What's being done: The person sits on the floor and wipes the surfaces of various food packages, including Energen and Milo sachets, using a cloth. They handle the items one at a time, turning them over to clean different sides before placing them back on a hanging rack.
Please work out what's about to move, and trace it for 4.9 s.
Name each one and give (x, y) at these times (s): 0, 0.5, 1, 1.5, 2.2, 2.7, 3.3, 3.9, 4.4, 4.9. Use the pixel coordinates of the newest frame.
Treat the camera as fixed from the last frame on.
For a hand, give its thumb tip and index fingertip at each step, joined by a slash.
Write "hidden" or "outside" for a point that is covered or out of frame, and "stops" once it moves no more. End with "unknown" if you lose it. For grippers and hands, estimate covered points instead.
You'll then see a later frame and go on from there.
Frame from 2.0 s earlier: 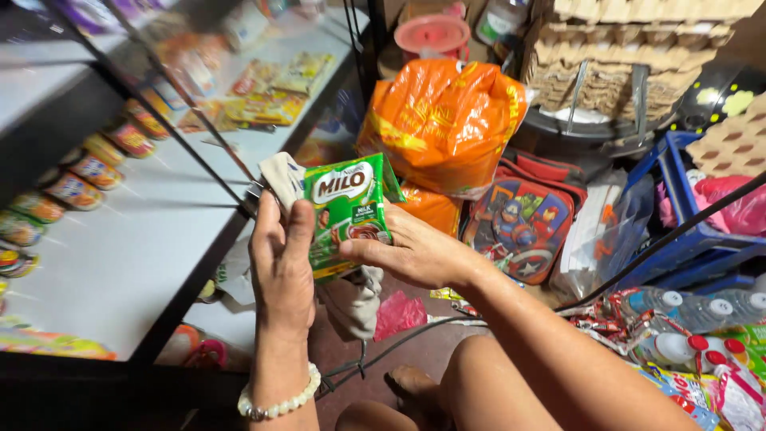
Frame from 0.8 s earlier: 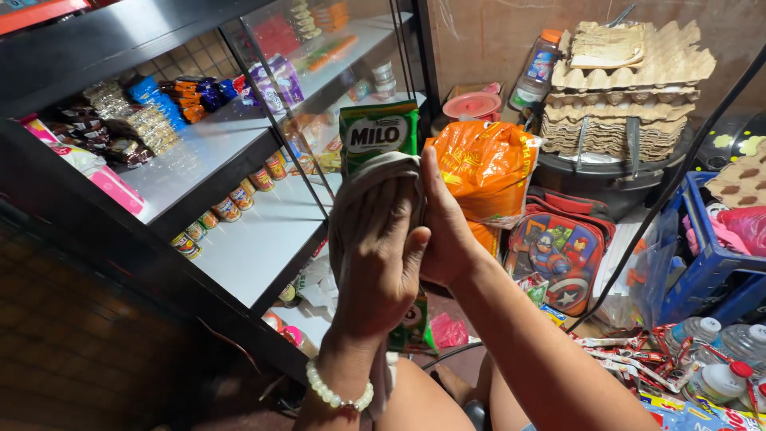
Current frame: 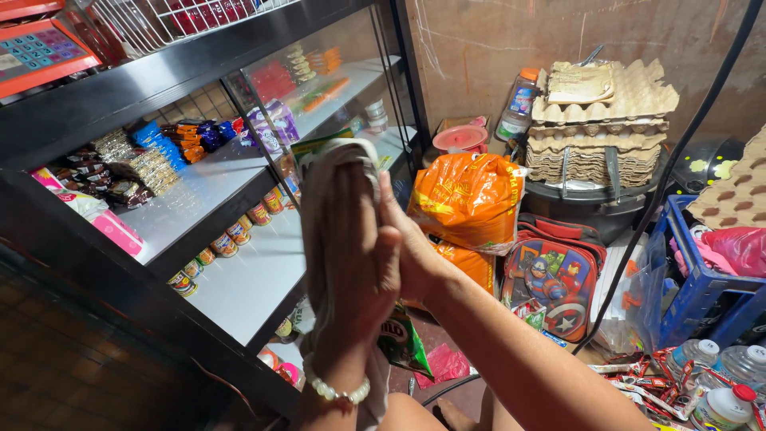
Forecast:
strip of green Milo sachets: (316, 153) (323, 129) (368, 267) (348, 277) (344, 281) (310, 206) (309, 206) (334, 232) (298, 244) (308, 262)
beige cloth with checkered patch: (329, 227) (332, 213) (315, 239) (319, 291) (318, 315) (340, 283) (351, 312) (326, 300) (336, 317) (323, 327)
left hand: (385, 224)/(345, 167) (387, 194)/(358, 139) (341, 183)/(308, 148) (298, 194)/(293, 185) (237, 223)/(255, 229) (369, 262)/(359, 232) (302, 246)/(276, 233) (326, 265)/(299, 237) (289, 258)/(257, 236) (251, 245)/(254, 244)
right hand: (390, 178)/(330, 188) (386, 142)/(324, 152) (353, 162)/(305, 184) (327, 196)/(284, 224) (340, 238)/(322, 229) (352, 199)/(330, 226) (334, 198)/(294, 215) (328, 228)/(289, 256) (324, 220)/(276, 249) (308, 266)/(281, 286)

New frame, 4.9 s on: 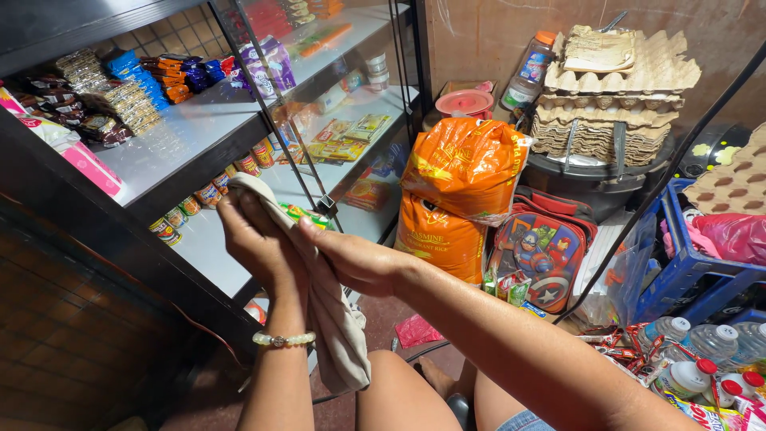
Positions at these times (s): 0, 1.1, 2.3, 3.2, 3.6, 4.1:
strip of green Milo sachets: (306, 217) (355, 111) (360, 169) (334, 112) (327, 137) (343, 125)
beige cloth with checkered patch: (321, 285) (359, 148) (342, 207) (315, 183) (341, 167) (322, 160)
left hand: (244, 194)/(247, 194) (348, 100)/(323, 81) (282, 144)/(284, 140) (352, 150)/(336, 136) (388, 163)/(377, 142) (357, 138)/(351, 136)
right hand: (307, 221)/(276, 240) (368, 102)/(329, 120) (347, 135)/(345, 163) (354, 107)/(314, 128) (349, 139)/(305, 150) (359, 116)/(314, 147)

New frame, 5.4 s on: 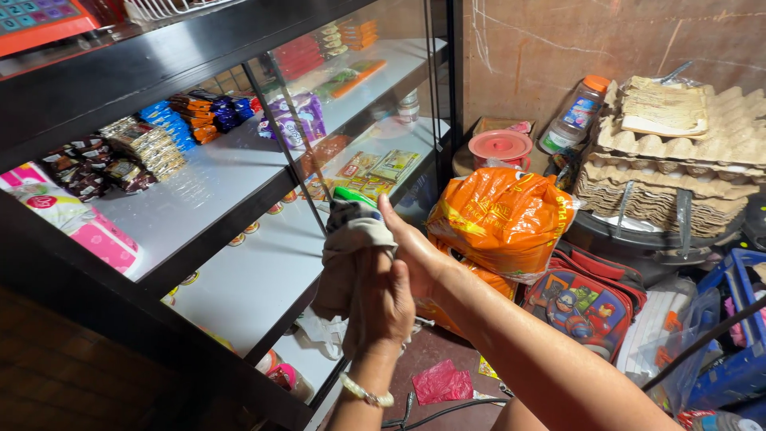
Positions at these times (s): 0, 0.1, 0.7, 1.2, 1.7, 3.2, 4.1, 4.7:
strip of green Milo sachets: (354, 199) (359, 216) (356, 236) (364, 235) (345, 222) hidden (362, 242) (385, 265)
beige cloth with checkered patch: (349, 257) (340, 263) (381, 328) (331, 296) (360, 268) (361, 260) (352, 296) (367, 303)
left hand: (399, 264)/(384, 230) (375, 247)/(362, 221) (330, 254)/(331, 240) (365, 262)/(351, 237) (399, 271)/(390, 246) (410, 265)/(403, 251) (363, 252)/(364, 244) (350, 267)/(347, 249)
right hand: (382, 201)/(342, 234) (373, 209)/(335, 232) (387, 183)/(331, 206) (390, 213)/(331, 241) (401, 212)/(340, 241) (407, 202)/(352, 216) (381, 239)/(341, 250) (404, 218)/(367, 232)

